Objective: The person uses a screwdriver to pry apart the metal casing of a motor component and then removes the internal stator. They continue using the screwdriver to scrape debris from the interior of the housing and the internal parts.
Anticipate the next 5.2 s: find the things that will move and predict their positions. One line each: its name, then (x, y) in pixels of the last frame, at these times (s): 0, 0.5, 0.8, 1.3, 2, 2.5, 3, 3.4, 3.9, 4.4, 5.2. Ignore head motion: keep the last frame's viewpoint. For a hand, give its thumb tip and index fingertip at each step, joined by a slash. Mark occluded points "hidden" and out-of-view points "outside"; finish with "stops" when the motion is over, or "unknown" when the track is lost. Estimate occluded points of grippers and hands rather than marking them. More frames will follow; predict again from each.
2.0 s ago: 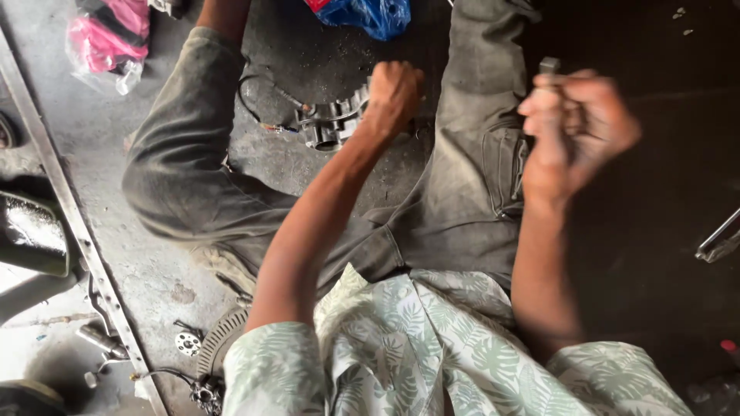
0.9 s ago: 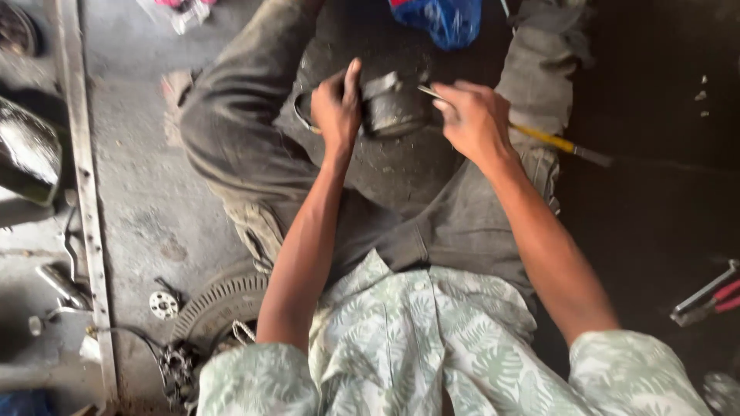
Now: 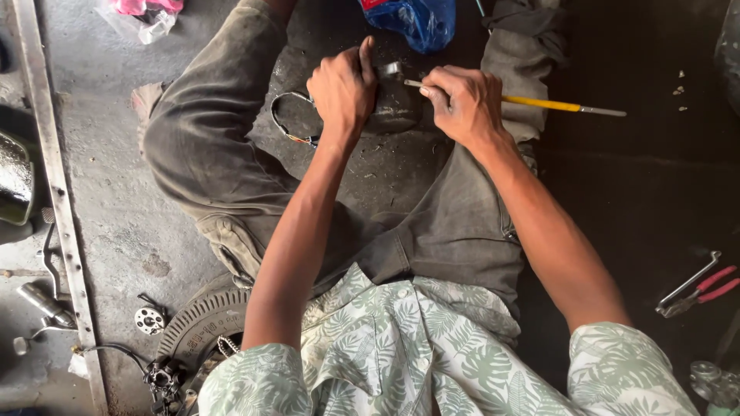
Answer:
dark metal motor casing with wire: (388, 97) (393, 97) (390, 100) (389, 102) (387, 100) (389, 101) (389, 101) (393, 99) (389, 102) (391, 107) (386, 114)
long yellow-handled screwdriver: (516, 99) (557, 70) (531, 74) (549, 73) (516, 93) (523, 81) (514, 84) (523, 118) (518, 120) (514, 94) (439, 117)
left hand: (369, 37)/(361, 61) (377, 41)/(367, 68) (378, 44)/(368, 71) (373, 44)/(366, 69) (371, 44)/(364, 70) (372, 44)/(366, 69) (374, 46)/(368, 67) (369, 46)/(364, 72) (359, 50)/(359, 76) (366, 52)/(360, 82) (361, 62)/(358, 81)
right hand: (426, 88)/(430, 89) (437, 80)/(436, 84) (421, 83)/(426, 85) (428, 84)/(433, 87) (420, 82)/(422, 86) (420, 78)/(425, 85) (405, 79)/(414, 88) (448, 78)/(456, 82) (467, 73)/(465, 68) (488, 67)/(487, 51) (440, 64)/(436, 65)

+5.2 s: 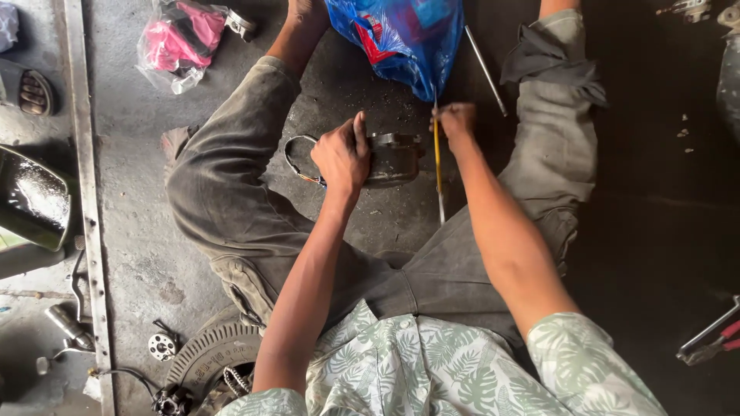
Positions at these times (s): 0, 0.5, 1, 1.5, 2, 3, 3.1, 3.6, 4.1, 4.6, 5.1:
dark metal motor casing with wire: (385, 158) (381, 150) (387, 144) (389, 147) (390, 149) (391, 149) (392, 150) (393, 151) (394, 150) (387, 149) (387, 150)
long yellow-handled screwdriver: (438, 156) (431, 173) (506, 93) (500, 177) (516, 168) (501, 178) (507, 178) (510, 177) (516, 160) (499, 178) (527, 146)
left hand: (361, 113)/(360, 129) (354, 106)/(351, 126) (362, 97)/(360, 117) (369, 98)/(365, 116) (377, 103)/(370, 124) (374, 102)/(368, 124) (374, 102)/(368, 124) (376, 102)/(369, 127) (375, 103)/(369, 124) (363, 102)/(362, 123) (364, 102)/(361, 121)
right hand: (438, 108)/(434, 109) (427, 129)/(436, 134) (489, 78)/(483, 61) (431, 151)/(414, 134) (437, 145)/(413, 132) (431, 153)/(412, 135) (432, 152)/(413, 134) (438, 146)/(417, 130) (437, 140)/(413, 129) (438, 150)/(423, 135) (441, 138)/(427, 128)

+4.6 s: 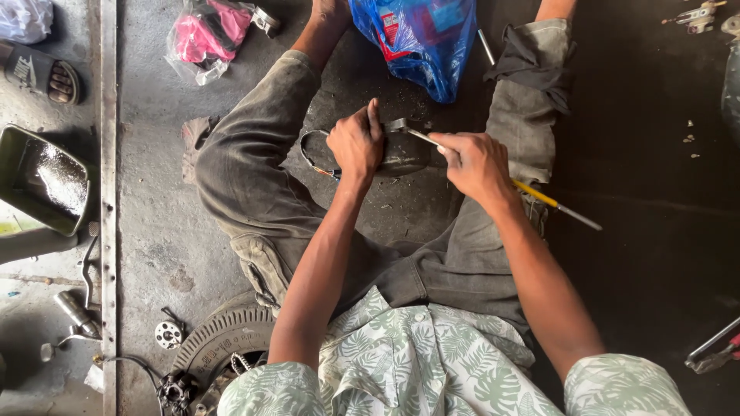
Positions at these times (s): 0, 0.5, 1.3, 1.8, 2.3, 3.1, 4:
long yellow-handled screwdriver: (506, 178) (535, 146) (495, 162) (511, 162) (555, 116) (565, 111) (563, 114)
right hand: (447, 149)/(432, 134) (450, 137)/(436, 127) (442, 141)/(437, 131) (448, 140)/(439, 131) (457, 134)/(442, 127) (466, 135)/(450, 128) (461, 132)/(444, 127)

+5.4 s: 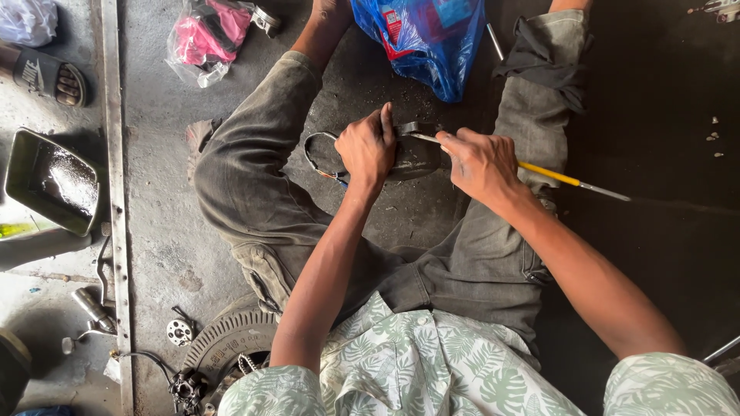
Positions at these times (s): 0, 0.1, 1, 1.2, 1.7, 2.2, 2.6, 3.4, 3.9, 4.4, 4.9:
dark metal motor casing with wire: (407, 151) (407, 152) (406, 154) (408, 156) (419, 165) (394, 159) (391, 159) (381, 165) (390, 160) stops
long yellow-handled screwdriver: (521, 165) (516, 168) (492, 206) (495, 211) (506, 219) (503, 207) (531, 177) (520, 162) (540, 153) (548, 158) (517, 139)
left hand: (389, 104)/(383, 125) (389, 105)/(383, 125) (386, 108)/(383, 133) (386, 110)/(383, 133) (397, 121)/(394, 141) (360, 117)/(361, 137) (358, 115)/(359, 134) (371, 117)/(360, 146) (382, 121)/(374, 143) (386, 126)/(382, 143) (387, 128)/(382, 145)
right hand: (453, 149)/(440, 134) (451, 150)/(439, 135) (440, 168)/(436, 145) (444, 167)/(439, 146) (448, 171)/(442, 151) (457, 159)/(453, 140) (463, 150)/(452, 139) (446, 147)/(447, 146) (433, 150)/(446, 153) (436, 157)/(447, 160) (433, 159)/(449, 161)

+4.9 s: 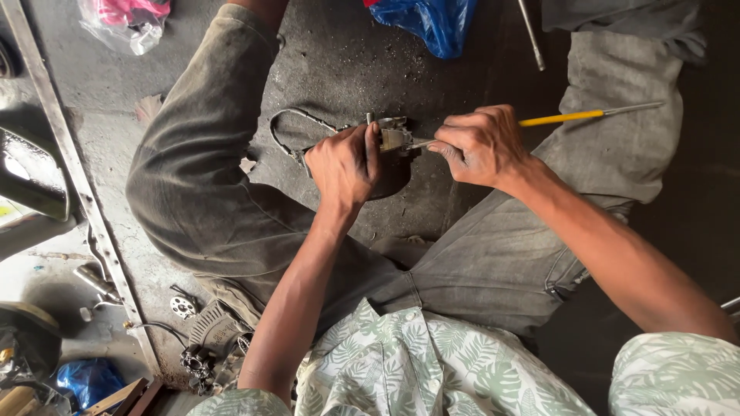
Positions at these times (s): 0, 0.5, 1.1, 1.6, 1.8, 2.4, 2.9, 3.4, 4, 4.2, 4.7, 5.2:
dark metal motor casing with wire: (382, 159) (384, 160) (381, 153) (386, 147) (387, 147) (383, 153) (380, 153) (387, 146) (388, 147) (389, 150) (395, 147) (386, 145)
long yellow-handled screwdriver: (535, 121) (524, 107) (578, 119) (588, 114) (592, 113) (548, 130) (609, 98) (594, 117) (591, 137) (579, 137) (595, 134) (592, 150)
left hand: (371, 123)/(368, 140) (372, 124)/(371, 138) (365, 117)/(364, 135) (375, 118)/(369, 138) (376, 119)/(374, 136) (364, 115)/(366, 130) (362, 116)/(364, 128) (376, 114)/(373, 137) (385, 121)/(380, 141) (390, 122)/(382, 143) (393, 125)/(387, 142) (398, 128)/(392, 147)
right hand: (431, 148)/(450, 149) (429, 146)/(440, 142) (440, 143)/(463, 149) (445, 142)/(467, 142) (447, 144)/(468, 141) (427, 143)/(449, 148) (452, 109)/(475, 119) (443, 140)/(465, 138) (457, 149)/(458, 137) (448, 150)/(468, 156) (455, 151)/(476, 155) (458, 155)/(471, 158)

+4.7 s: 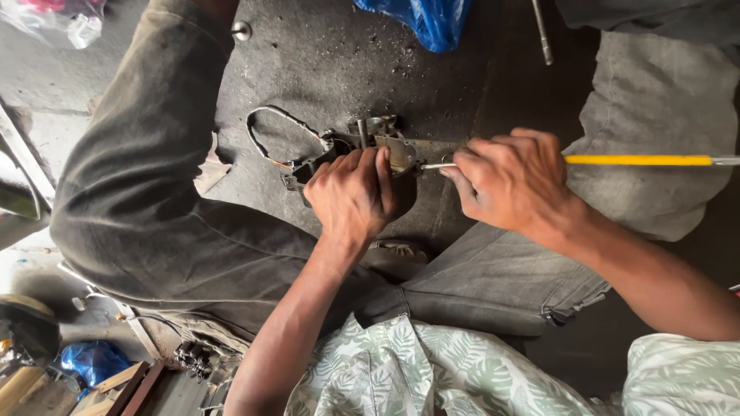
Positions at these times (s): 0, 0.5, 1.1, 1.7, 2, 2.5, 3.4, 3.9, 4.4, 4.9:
dark metal motor casing with wire: (385, 171) (374, 168) (384, 171) (369, 206) (369, 202) (365, 193) (370, 159) (370, 147) (383, 139) (396, 138)
long yellow-handled screwdriver: (609, 159) (604, 176) (605, 169) (470, 111) (491, 81) (457, 96) (587, 254) (564, 158) (505, 162) (547, 157)
left hand: (382, 148)/(376, 165) (387, 150)/(382, 168) (384, 149)/(379, 166) (353, 167)/(350, 176) (352, 157)/(350, 169) (347, 142)/(345, 157) (344, 123)/(330, 157) (309, 103)/(310, 137) (333, 85)/(335, 87) (345, 158)/(369, 138)
right hand: (452, 170)/(474, 175) (455, 174)/(470, 176) (447, 169)/(467, 173) (454, 98)/(462, 93) (472, 76)/(476, 59) (448, 101)/(444, 111) (521, 217)/(506, 190) (468, 160)/(476, 150) (424, 165)/(425, 152) (475, 141)/(479, 128)

